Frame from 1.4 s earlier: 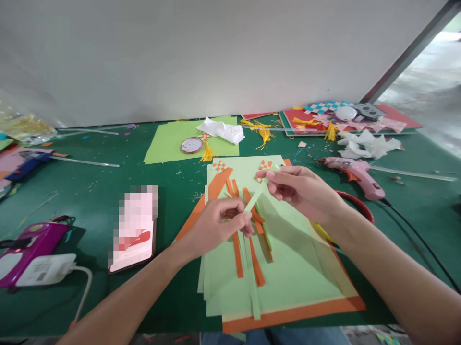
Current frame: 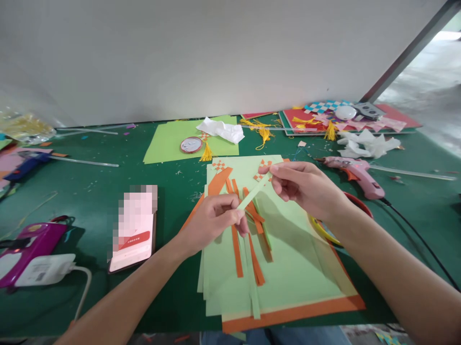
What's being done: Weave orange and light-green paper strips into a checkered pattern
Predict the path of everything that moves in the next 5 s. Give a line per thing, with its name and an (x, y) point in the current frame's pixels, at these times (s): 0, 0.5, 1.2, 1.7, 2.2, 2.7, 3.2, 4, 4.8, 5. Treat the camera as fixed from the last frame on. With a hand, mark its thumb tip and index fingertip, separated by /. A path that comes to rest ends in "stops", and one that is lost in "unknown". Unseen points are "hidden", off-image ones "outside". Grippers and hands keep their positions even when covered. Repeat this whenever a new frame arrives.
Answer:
folded light-green paper strip: (254, 193) (252, 190) (250, 189) (256, 211) (255, 211) (250, 211) (246, 197) (247, 194) (251, 189) (252, 189)
left hand: (243, 214)/(232, 226) (235, 204)/(229, 221) (227, 197)/(221, 215) (245, 218)/(238, 233) (246, 220)/(238, 232) (245, 216)/(244, 223) (232, 199)/(230, 216) (229, 193)/(227, 210) (250, 212)/(254, 206) (250, 216)/(261, 208)
right hand: (270, 168)/(264, 178) (273, 172)/(282, 182) (274, 177)/(291, 193) (252, 218)/(254, 221) (252, 217)/(254, 220) (254, 215)/(255, 221) (269, 194)/(271, 204) (269, 191)/(280, 207) (259, 187)/(267, 200) (258, 187)/(267, 200)

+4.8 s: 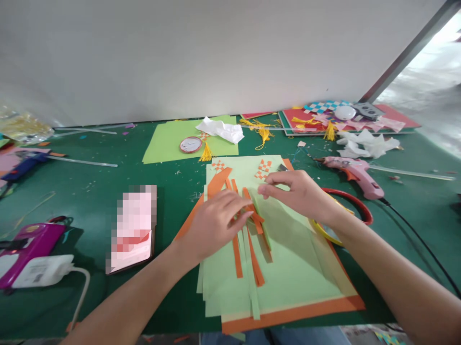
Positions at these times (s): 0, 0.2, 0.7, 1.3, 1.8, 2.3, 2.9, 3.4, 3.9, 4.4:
folded light-green paper strip: (251, 189) (251, 190) (251, 190) (247, 182) (257, 172) (267, 170) (266, 172) (254, 175) (254, 187) (252, 197)
folded orange paper strip: (254, 216) (255, 215) (252, 216) (247, 206) (244, 187) (245, 187) (247, 211) (247, 207) (238, 208) (237, 210)
folded light-green paper strip: (265, 235) (265, 235) (249, 226) (241, 217) (242, 215) (244, 220) (243, 220) (242, 220) stops
left hand: (249, 212)/(253, 206) (249, 216)/(260, 208) (247, 209)/(255, 206) (238, 196)/(235, 187) (236, 189)/(232, 178) (246, 196)/(244, 185) (239, 191)/(236, 196) (242, 196)/(240, 197) (236, 188)/(235, 193) (234, 188)/(235, 193)
right hand: (258, 188)/(267, 200) (258, 187)/(266, 200) (259, 188)/(266, 201) (254, 195)/(251, 210) (257, 187)/(238, 183) (265, 179)/(245, 181) (264, 183)/(250, 193) (268, 173)/(253, 172) (267, 182)/(274, 195) (262, 190)/(276, 203)

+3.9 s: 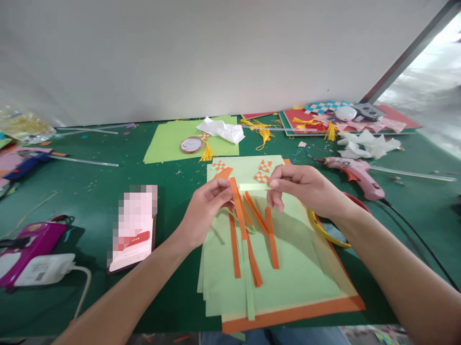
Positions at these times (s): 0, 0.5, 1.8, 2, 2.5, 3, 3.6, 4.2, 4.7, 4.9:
folded light-green paper strip: (255, 187) (253, 197) (249, 200) (249, 201) (251, 193) (254, 183) (256, 179) (246, 199) (238, 213) (232, 212)
folded orange paper strip: (238, 208) (238, 210) (248, 214) (248, 212) (245, 207) (245, 203) (254, 178) (236, 189) (239, 196) (250, 199)
left hand: (237, 188)/(236, 193) (235, 188)/(236, 193) (241, 196)/(243, 195) (234, 187)/(249, 195) (243, 192)/(254, 200) (239, 188)/(241, 206) (238, 190)/(242, 200) (246, 198)/(247, 204) (246, 198)/(250, 206) (243, 195)/(246, 208)
right hand: (268, 182)/(275, 195) (263, 190)/(276, 203) (260, 191)/(269, 206) (259, 192)/(269, 207) (259, 184)/(253, 179) (243, 207)/(247, 216) (258, 187)/(262, 199) (252, 197)/(254, 210) (253, 201)/(257, 213) (255, 200)/(261, 211)

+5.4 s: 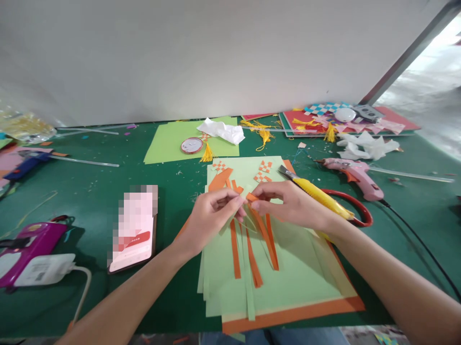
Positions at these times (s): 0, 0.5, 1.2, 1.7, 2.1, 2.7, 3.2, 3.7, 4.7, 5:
folded light-green paper strip: (231, 217) (231, 218) (234, 223) (234, 223) (233, 223) (234, 223) (234, 223) (234, 224) (236, 227) (236, 228)
folded orange paper strip: (257, 209) (258, 215) (259, 219) (260, 218) (259, 219) (259, 219) (254, 221) (257, 223) (259, 227) (260, 227)
folded light-green paper strip: (247, 224) (249, 224) (254, 234) (255, 236) (255, 236) (256, 236) (257, 236) (257, 236) (261, 243) (262, 244)
left hand: (245, 198)/(245, 212) (247, 203)/(245, 216) (248, 202)/(246, 214) (249, 205)/(247, 217) (248, 203)/(247, 216) (250, 204)/(247, 218) (248, 205)/(247, 219) (249, 205)/(247, 221) (249, 201)/(255, 222) (250, 202)/(254, 222)

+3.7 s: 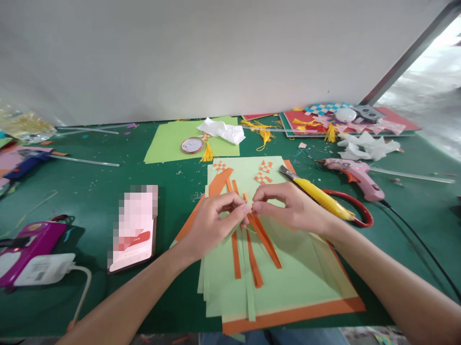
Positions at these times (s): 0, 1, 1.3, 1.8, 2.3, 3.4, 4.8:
folded light-green paper strip: (235, 224) (237, 228) (237, 229) (241, 219) (241, 219) (220, 217) (210, 204)
folded orange paper strip: (258, 223) (260, 227) (260, 228) (260, 228) (260, 226) (245, 195) (245, 184)
folded light-green paper strip: (258, 237) (262, 244) (262, 244) (264, 247) (263, 244) (251, 231) (270, 194)
left hand: (249, 206)/(248, 221) (249, 201)/(255, 222) (250, 202)/(255, 222) (257, 210)/(258, 227) (254, 209)/(258, 225) (223, 189)/(227, 207) (210, 177)/(215, 193)
right hand: (253, 205)/(257, 215) (253, 204)/(256, 213) (252, 205)/(255, 212) (255, 202)/(258, 208) (253, 203)/(257, 212) (258, 199)/(266, 207) (261, 187)/(262, 191)

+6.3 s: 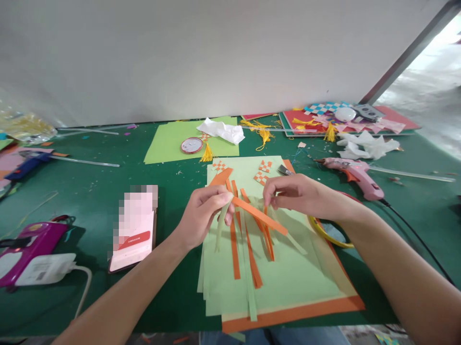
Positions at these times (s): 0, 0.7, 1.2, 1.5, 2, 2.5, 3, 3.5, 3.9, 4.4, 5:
folded light-green paper strip: (220, 226) (227, 231) (232, 227) (233, 221) (225, 205) (226, 203) (228, 202) (229, 205) (226, 203) (228, 211) (231, 211)
folded orange paper strip: (260, 216) (263, 218) (268, 215) (267, 208) (251, 185) (247, 176) (250, 174) (248, 180) (254, 177) (259, 182) (260, 186)
folded light-green paper strip: (269, 211) (245, 230) (258, 212) (272, 221) (261, 200) (258, 201) (254, 201) (244, 206) (241, 203) (238, 210) (247, 214)
left hand: (230, 196)/(229, 214) (240, 202)/(239, 222) (241, 201)/(239, 223) (237, 195)/(238, 215) (223, 184)/(229, 199) (219, 180)/(225, 196) (221, 178)/(232, 187) (223, 181)/(232, 189) (221, 179)/(230, 189) (223, 181)/(232, 193) (228, 185)/(239, 195)
right hand: (271, 202)/(269, 208) (266, 206)/(257, 207) (262, 200)/(255, 195) (261, 196)/(254, 192) (258, 194)/(254, 184) (253, 198)/(255, 159) (251, 199)/(257, 151) (244, 209)/(245, 162) (260, 181)/(264, 150) (260, 181)/(255, 194) (254, 203)/(253, 206)

